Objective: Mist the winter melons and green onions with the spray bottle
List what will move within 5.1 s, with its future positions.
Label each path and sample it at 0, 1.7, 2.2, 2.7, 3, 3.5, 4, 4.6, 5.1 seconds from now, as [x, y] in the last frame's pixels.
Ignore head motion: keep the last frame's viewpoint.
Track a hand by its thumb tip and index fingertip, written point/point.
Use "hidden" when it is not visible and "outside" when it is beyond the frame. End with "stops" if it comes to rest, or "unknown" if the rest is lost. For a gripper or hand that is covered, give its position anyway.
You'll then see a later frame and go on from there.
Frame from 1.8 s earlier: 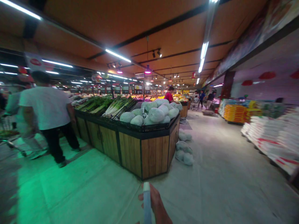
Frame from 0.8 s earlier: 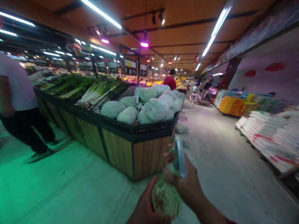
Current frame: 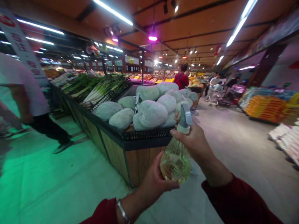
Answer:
clear yellow-green spray bottle with grey nozzle: [178, 153] [188, 114] [194, 114] [188, 115] [184, 112] [180, 109] [176, 110] [175, 112] [176, 114]
right hand: [171, 130]/[174, 117] [185, 102]/[186, 99] [193, 101]/[193, 100] [186, 100]/[185, 98] [181, 97]/[180, 95] [177, 94]/[175, 90] [172, 96]/[170, 93] stops

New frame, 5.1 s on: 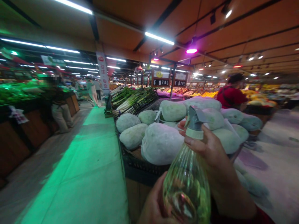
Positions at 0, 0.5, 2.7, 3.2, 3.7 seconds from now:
clear yellow-green spray bottle with grey nozzle: [188, 174] [181, 175] [92, 153] [97, 138] [111, 124]
left hand: outside/[176, 174] [173, 216]/[166, 176] unknown
right hand: [182, 135]/[182, 124] [171, 138]/[171, 125] [92, 134]/[105, 125] [97, 123]/[106, 118] [112, 110]/[119, 108]

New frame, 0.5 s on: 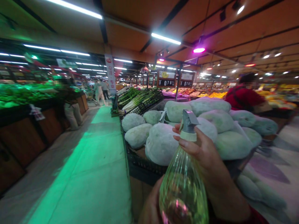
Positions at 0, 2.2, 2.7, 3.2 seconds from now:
clear yellow-green spray bottle with grey nozzle: [185, 176] [100, 149] [104, 135] [117, 123]
right hand: [176, 138]/[176, 126] [99, 131]/[112, 123] [105, 122]/[113, 117] [118, 110]/[125, 108]

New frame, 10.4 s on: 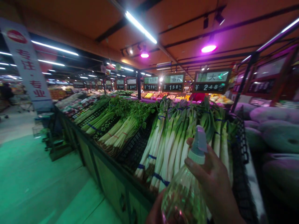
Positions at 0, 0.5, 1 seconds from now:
clear yellow-green spray bottle with grey nozzle: [188, 185] [179, 186] [173, 186]
right hand: [184, 155]/[191, 140] [173, 158]/[178, 143] [166, 156]/[171, 143]

